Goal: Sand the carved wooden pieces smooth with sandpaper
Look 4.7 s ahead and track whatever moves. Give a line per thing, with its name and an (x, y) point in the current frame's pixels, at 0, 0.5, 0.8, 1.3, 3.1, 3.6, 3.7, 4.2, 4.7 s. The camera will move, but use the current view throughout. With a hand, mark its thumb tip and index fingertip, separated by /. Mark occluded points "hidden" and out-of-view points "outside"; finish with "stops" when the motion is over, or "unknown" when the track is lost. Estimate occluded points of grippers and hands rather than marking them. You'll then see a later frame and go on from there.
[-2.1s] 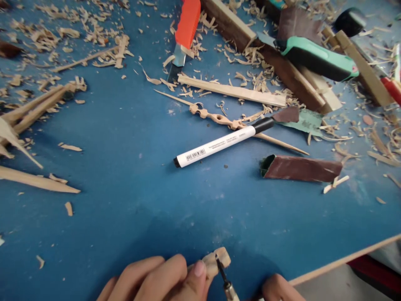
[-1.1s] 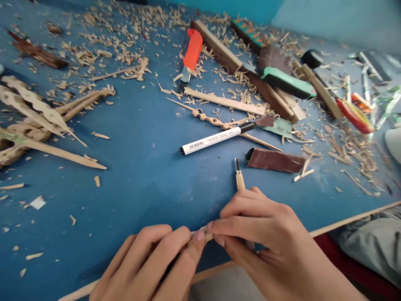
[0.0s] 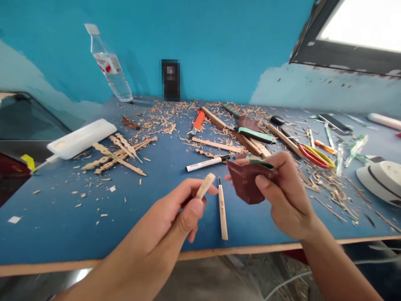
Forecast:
carved wooden stick with blunt head: (202, 191) (212, 192) (211, 201) (209, 208) hidden hidden hidden (205, 185) (209, 160)
folded maroon sandpaper strip: (245, 177) (244, 171) (235, 204) (231, 237) (228, 241) (220, 253) (219, 256) (243, 189) (243, 172)
left hand: (199, 205)/(209, 197) (217, 192)/(220, 204) (214, 198)/(218, 210) (210, 207)/(216, 214) unknown

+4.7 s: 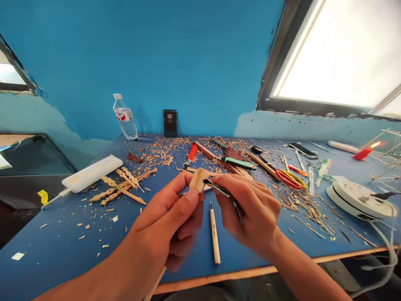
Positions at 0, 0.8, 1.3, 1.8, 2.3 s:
carved wooden stick with blunt head: (196, 186) (201, 188) (193, 192) (190, 210) (200, 198)
folded maroon sandpaper strip: (224, 194) (223, 197) (227, 202) (248, 197) (216, 210)
left hand: (204, 187)/(195, 211) (208, 189)/(199, 206) (195, 191)/(190, 208) (198, 200)/(196, 225) (203, 195)/(207, 211)
right hand: (220, 192)/(209, 191) (220, 195)/(209, 190) (221, 195)/(212, 192) (226, 194)/(224, 187) (213, 207)/(206, 205)

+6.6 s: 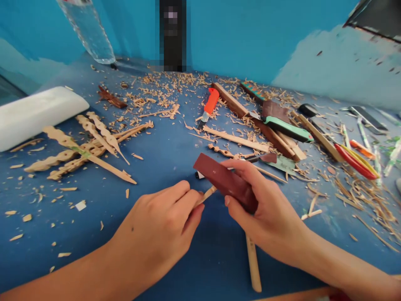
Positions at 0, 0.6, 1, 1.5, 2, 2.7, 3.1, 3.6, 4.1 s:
folded maroon sandpaper strip: (226, 181) (214, 190) (214, 187) (217, 195) (215, 193) (217, 194) (210, 182) (252, 137) (212, 198)
white marker with black cap: (202, 174) (202, 174) (202, 174) (202, 174) (202, 174) (202, 174) (202, 174) (217, 124) (229, 128)
left hand: (197, 203)/(203, 205) (198, 204)/(198, 214) (197, 204)/(199, 214) (197, 206)/(199, 213) (198, 205)/(202, 210) (196, 204)/(201, 210) (197, 204)/(201, 209) (196, 203)/(199, 208) (193, 203)/(201, 211)
right hand: (229, 196)/(219, 173) (219, 200)/(221, 205) (223, 202)/(224, 215) (224, 207)/(224, 220) (225, 210)/(215, 211) (224, 206)/(215, 208) (226, 202)/(217, 201) (248, 156)/(246, 155) (222, 204)/(213, 206)

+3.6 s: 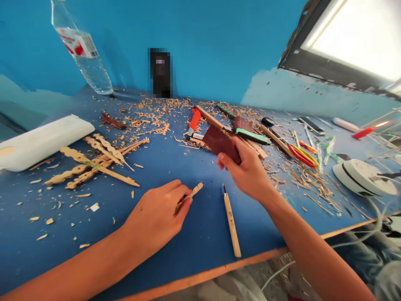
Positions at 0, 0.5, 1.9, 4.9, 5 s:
carved wooden stick with blunt head: (192, 193) (191, 195) (184, 197) (184, 196) (188, 195)
small wood-handled carving chisel: (231, 222) (231, 222) hidden hidden (241, 159)
folded maroon sandpaper strip: (222, 144) (200, 190) (186, 184) (255, 176) (255, 170)
white marker with black cap: (199, 137) (211, 139) stops
left hand: (189, 196)/(192, 201) (187, 197)/(193, 203) (183, 196)/(194, 201) (172, 203)/(178, 201) (176, 199)/(182, 199)
right hand: (221, 156)/(220, 156) (207, 194)/(201, 196) (207, 200)/(194, 201) (255, 179)/(248, 169) (257, 177)/(248, 168)

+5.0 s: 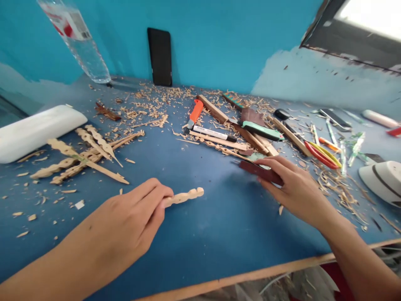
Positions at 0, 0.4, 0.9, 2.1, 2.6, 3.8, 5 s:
carved wooden stick with blunt head: (180, 198) (188, 200) (184, 177) (176, 182) (173, 186) (173, 186) (176, 184)
small wood-handled carving chisel: (246, 158) (248, 144) stops
folded maroon sandpaper strip: (261, 171) (258, 166) (222, 160) (195, 160) (183, 169) (185, 170) (187, 166)
left hand: (165, 203)/(173, 202) (162, 202)/(181, 200) (165, 192)/(178, 178) (173, 187)/(172, 193) (172, 187)/(176, 191) stops
right hand: (263, 180)/(253, 169) (263, 170)/(263, 172) (224, 168)/(227, 169) (203, 173)/(212, 179) (199, 181)/(186, 166) (199, 185)/(187, 163) (191, 175)/(184, 175)

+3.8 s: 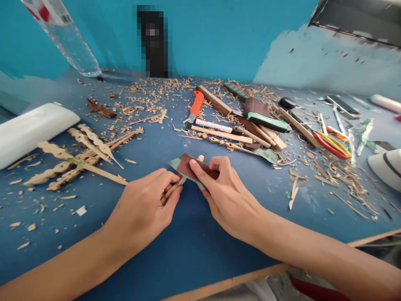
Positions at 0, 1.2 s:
right hand: (206, 183)/(191, 160) (197, 173)/(188, 173)

